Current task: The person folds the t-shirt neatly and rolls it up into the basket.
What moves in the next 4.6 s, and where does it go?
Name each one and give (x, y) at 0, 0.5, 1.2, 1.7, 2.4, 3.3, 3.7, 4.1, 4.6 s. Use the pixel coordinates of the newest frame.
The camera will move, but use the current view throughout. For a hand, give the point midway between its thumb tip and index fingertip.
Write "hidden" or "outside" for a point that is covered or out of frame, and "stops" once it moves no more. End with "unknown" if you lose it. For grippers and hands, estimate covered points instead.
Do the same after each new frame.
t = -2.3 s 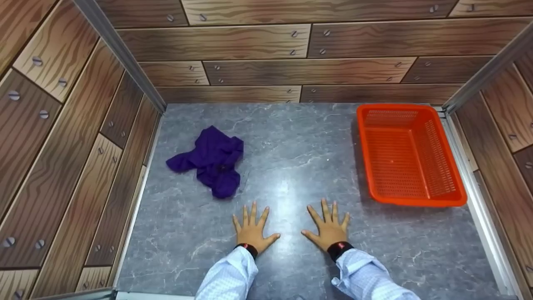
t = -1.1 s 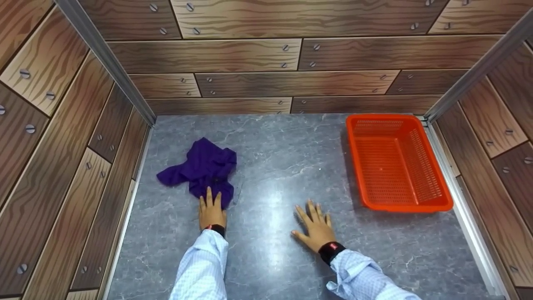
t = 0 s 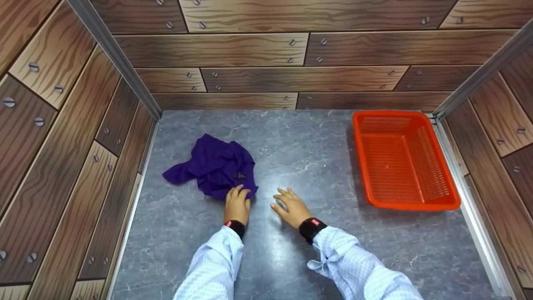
purple t-shirt: (218, 167) (232, 173) (236, 175) (238, 176) (250, 177) (267, 175) (273, 186) (271, 189) (269, 193)
left hand: (258, 198) (275, 202) (277, 203) (241, 206) (243, 206) (219, 202) (202, 203) stops
right hand: (281, 203) (276, 204) (284, 204) (287, 189) (301, 187) (332, 184) (345, 190) (335, 212) (326, 232)

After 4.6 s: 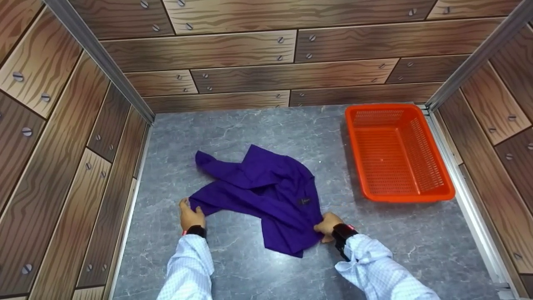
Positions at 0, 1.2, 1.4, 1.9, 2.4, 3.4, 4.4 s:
purple t-shirt: (265, 192) (267, 195) (271, 198) (268, 203) (266, 205) (266, 211) (267, 211)
left hand: (202, 205) (216, 220) (214, 229) (217, 214) (230, 207) (221, 203) (242, 200)
right hand: (324, 228) (313, 199) (321, 198) (318, 192) (319, 188) (310, 185) (309, 176)

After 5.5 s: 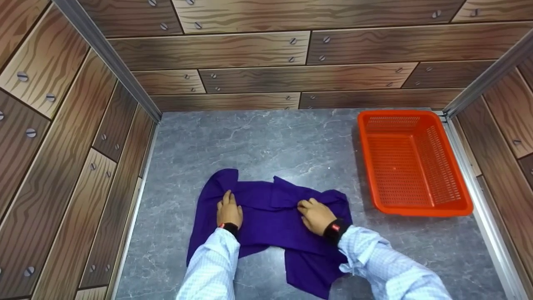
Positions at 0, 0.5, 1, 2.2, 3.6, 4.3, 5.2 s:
purple t-shirt: (272, 220) (267, 220) (269, 198) (274, 192) stops
left hand: (246, 203) (239, 202) (230, 165) (262, 210) (225, 222) (205, 237) (208, 244)
right hand: (305, 214) (294, 208) (326, 146) (327, 205) (356, 216) (347, 251) (342, 271)

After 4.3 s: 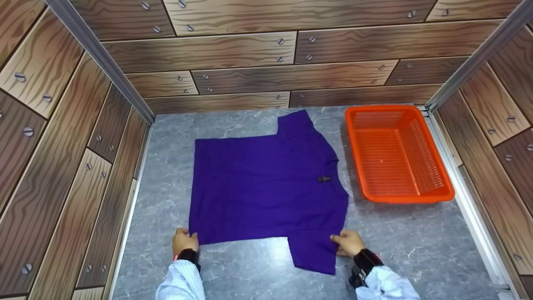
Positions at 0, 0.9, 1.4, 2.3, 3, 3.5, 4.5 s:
purple t-shirt: (270, 187) (270, 187) (268, 189) (266, 177) stops
left hand: (201, 233) (204, 240) (196, 239) (197, 204) (204, 198) (211, 201) (236, 209)
right hand: (339, 240) (335, 259) (334, 253) (328, 186) (325, 176) (319, 166) (320, 197)

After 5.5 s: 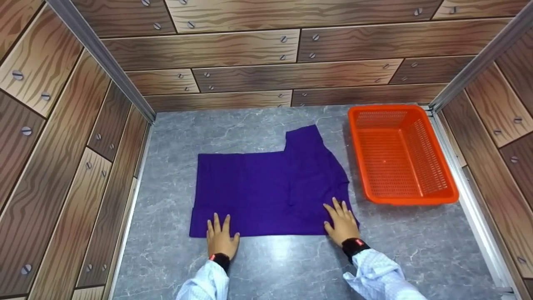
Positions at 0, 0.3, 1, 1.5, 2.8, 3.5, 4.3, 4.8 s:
purple t-shirt: (273, 193) (275, 197) (277, 204) (278, 205) (276, 204) (276, 203) (274, 204) (274, 212)
left hand: (243, 226) (244, 231) (245, 239) (244, 239) (214, 188) (216, 182) (213, 181) (204, 191)
right hand: (331, 215) (333, 221) (336, 227) (336, 227) (342, 171) (333, 167) (337, 167) (345, 175)

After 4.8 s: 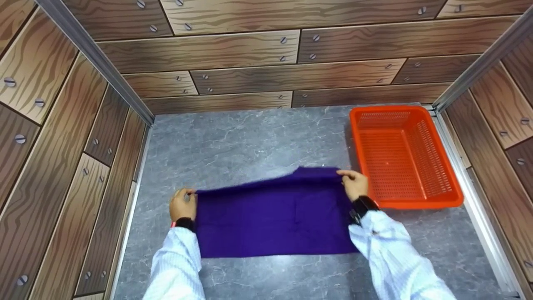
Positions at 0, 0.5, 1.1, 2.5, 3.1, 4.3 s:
left hand: (204, 195) (207, 220) (235, 212) (284, 220) (281, 222) (261, 211)
right hand: (347, 178) (346, 206) (342, 192) (337, 216) (335, 249) (311, 220)

